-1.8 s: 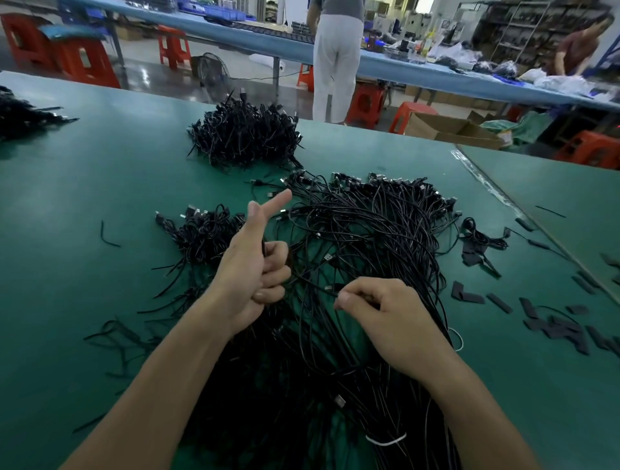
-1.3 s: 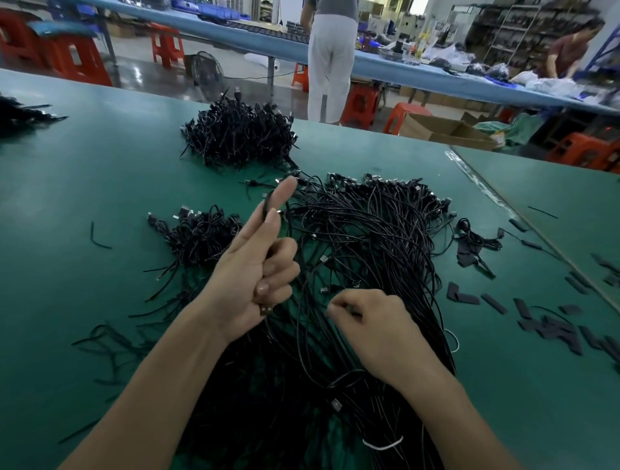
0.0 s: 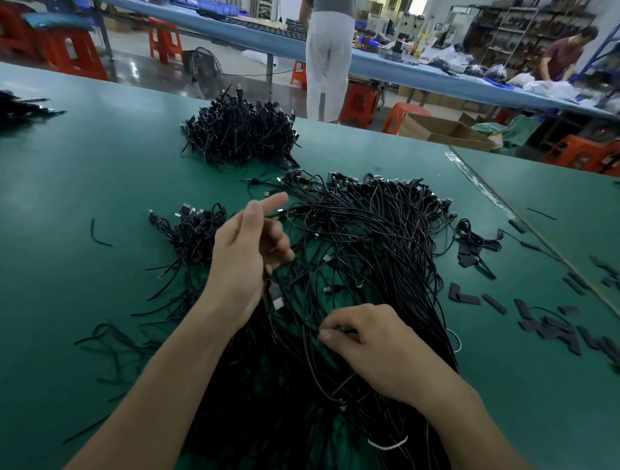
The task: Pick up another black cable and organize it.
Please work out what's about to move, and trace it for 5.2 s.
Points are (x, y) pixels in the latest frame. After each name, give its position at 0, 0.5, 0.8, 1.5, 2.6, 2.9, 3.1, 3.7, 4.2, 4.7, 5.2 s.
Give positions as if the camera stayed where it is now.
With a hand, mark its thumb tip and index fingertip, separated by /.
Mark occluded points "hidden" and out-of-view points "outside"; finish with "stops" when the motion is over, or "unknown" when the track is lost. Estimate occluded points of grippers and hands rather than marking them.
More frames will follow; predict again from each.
black USB cable: (270, 276) (332, 278) (294, 280) (311, 300) (313, 290) (318, 281) (327, 288) (322, 300) (322, 296) (300, 255) (284, 245)
left hand: (257, 206)/(288, 199) (340, 243)/(334, 315) (318, 214)/(335, 260) (342, 253)/(327, 322) (319, 257)/(326, 284) (341, 243)/(325, 303) (344, 247)/(306, 298) (336, 247)/(311, 291) (324, 255)/(346, 290) (294, 226)/(305, 273) (281, 216)/(265, 259)
right hand: (319, 327)/(316, 334) (357, 254)/(351, 272) (325, 270)/(315, 292) (321, 271)/(331, 297) (332, 287)/(327, 297) (347, 265)/(346, 268) (345, 277)/(351, 278) (335, 278)/(348, 279) (326, 266)/(335, 269) (358, 231)/(337, 248) (262, 332)/(275, 317)

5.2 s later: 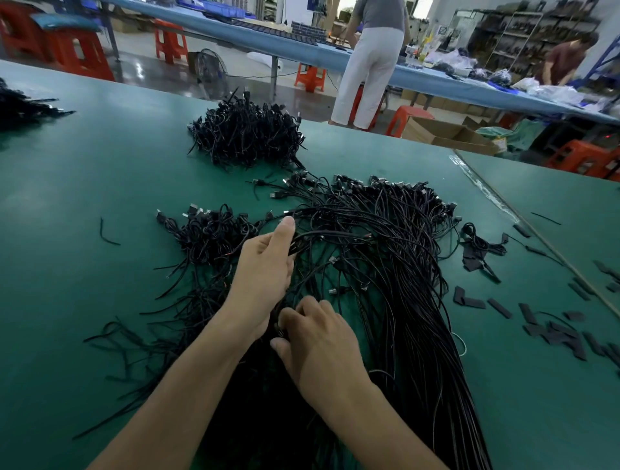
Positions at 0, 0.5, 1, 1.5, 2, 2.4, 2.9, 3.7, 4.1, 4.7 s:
black USB cable: (294, 247) (288, 236) (282, 232) (304, 253) (311, 252) (314, 257) (316, 269) (332, 289) (342, 293) (332, 303)
left hand: (291, 218)/(274, 261) (280, 208)/(278, 256) (275, 205)/(270, 252) (305, 219)/(304, 268) (308, 217)/(310, 252) (313, 227)/(310, 265) (317, 232)/(310, 270) (335, 246)/(328, 285) (344, 299)/(345, 307) (347, 305)/(339, 318)
right hand: (270, 333)/(282, 318) (275, 361)/(270, 338) (271, 327)/(277, 332) (345, 240)/(337, 248) (315, 265)/(310, 270) (318, 275)/(317, 276) (323, 264)/(318, 268) (334, 274)/(330, 280) (340, 277)/(336, 281) (336, 291)/(341, 292)

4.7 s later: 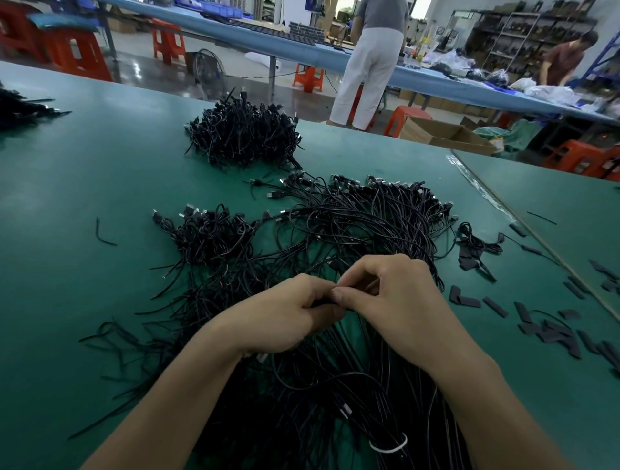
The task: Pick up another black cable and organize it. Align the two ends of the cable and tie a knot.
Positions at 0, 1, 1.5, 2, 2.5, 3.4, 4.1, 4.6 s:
black USB cable: (327, 302) (323, 279) (330, 252) (339, 263) (334, 249) (335, 245) (294, 255) (335, 258)
left hand: (342, 304)/(334, 317) (332, 280)/(341, 286) (333, 261)/(344, 247) (324, 253)/(348, 251) (339, 267)/(345, 230) (338, 261)/(353, 258) (303, 233)/(335, 255) (351, 276)/(333, 262)
right hand: (330, 291)/(336, 291) (325, 268)/(332, 271) (345, 252)/(333, 261) (348, 253)/(331, 267) (347, 253)/(337, 270) (348, 243)/(341, 255) (330, 258)/(328, 276) (345, 248)/(339, 261)

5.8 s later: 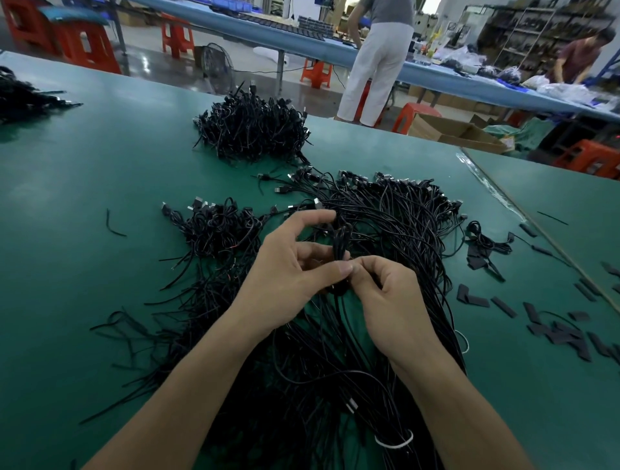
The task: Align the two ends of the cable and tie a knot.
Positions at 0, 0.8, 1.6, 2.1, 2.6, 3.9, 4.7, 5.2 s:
black USB cable: (340, 254) (224, 210) (221, 216) hidden hidden hidden hidden hidden
black USB cable: hidden hidden (352, 286) (324, 258) (378, 258) (308, 251) (338, 271) (323, 310)
left hand: (348, 266)/(338, 213) (228, 213)/(217, 198) (326, 267)/(328, 243) (323, 219)/(334, 229) (383, 238)/(360, 258) (313, 182)/(306, 223) (334, 262)/(320, 284) (358, 232)/(381, 279)
right hand: (347, 259)/(335, 273) (363, 324)/(375, 311) (360, 279)/(355, 293) (339, 264)/(379, 317) (406, 246)/(374, 264) (370, 276)/(370, 300) (365, 276)/(362, 305) (366, 272)/(348, 285)

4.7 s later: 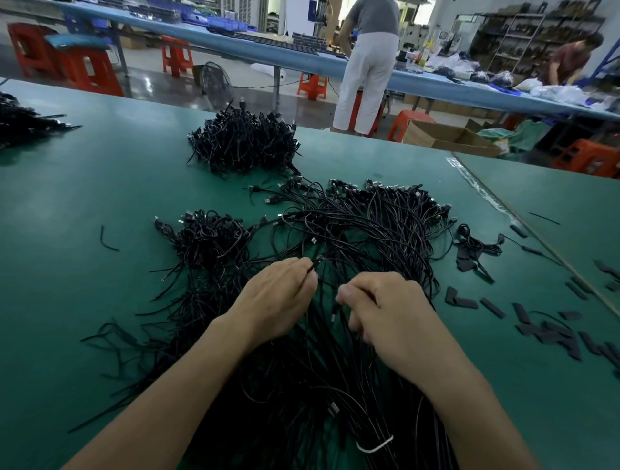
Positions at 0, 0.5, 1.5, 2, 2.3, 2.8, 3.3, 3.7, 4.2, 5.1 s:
black USB cable: (318, 276) (300, 314) (318, 299) (299, 268) (306, 286) (303, 288) (296, 258) (319, 283) (325, 291) (311, 307)
left hand: (315, 268)/(303, 290) (328, 238)/(352, 282) (335, 265)/(331, 322) (299, 216)/(344, 217) (318, 244)/(338, 258) (332, 254)/(315, 299) (289, 207)/(338, 216) (330, 250)/(342, 279) (340, 255)/(305, 299) (329, 266)/(331, 301)
right hand: (341, 280)/(340, 309) (344, 277)/(326, 290) (328, 270)/(341, 284) (318, 277)/(332, 318) (310, 283)/(325, 317) (324, 258)/(335, 279) (301, 280)/(311, 313) (315, 290)/(314, 316) (334, 281)/(335, 279) (323, 287)/(322, 285)

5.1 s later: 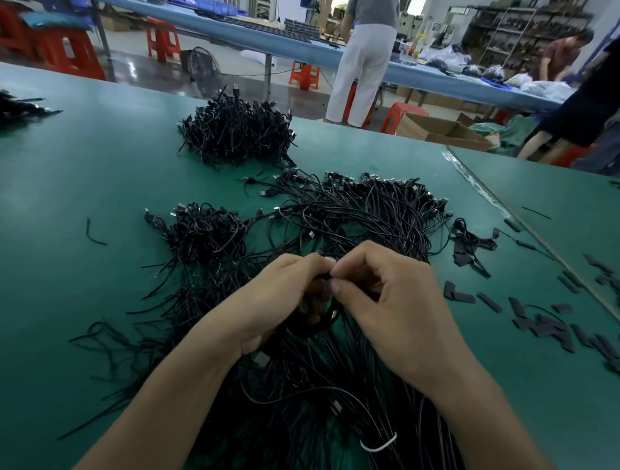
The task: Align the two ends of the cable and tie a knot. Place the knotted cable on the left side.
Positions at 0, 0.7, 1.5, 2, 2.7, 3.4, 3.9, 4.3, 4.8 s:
black USB cable: (315, 305) (320, 282) (297, 243) (294, 241) (310, 253) (311, 250) (305, 247) (305, 251) (304, 289)
left hand: (333, 262)/(334, 298) (326, 231)/(316, 297) (290, 208)/(269, 263) (284, 208)/(275, 272) (304, 217)/(308, 279) (299, 208)/(341, 215) (294, 206)/(337, 242) (305, 215)/(335, 268) (319, 257)/(305, 294)
right hand: (328, 285)/(328, 282) (323, 266)/(338, 249) (248, 369)/(244, 339) (257, 345)/(264, 353) (328, 250)/(329, 241) (315, 250)/(303, 238) (316, 261)/(307, 248) (325, 262)/(319, 263) (316, 287)/(305, 281)

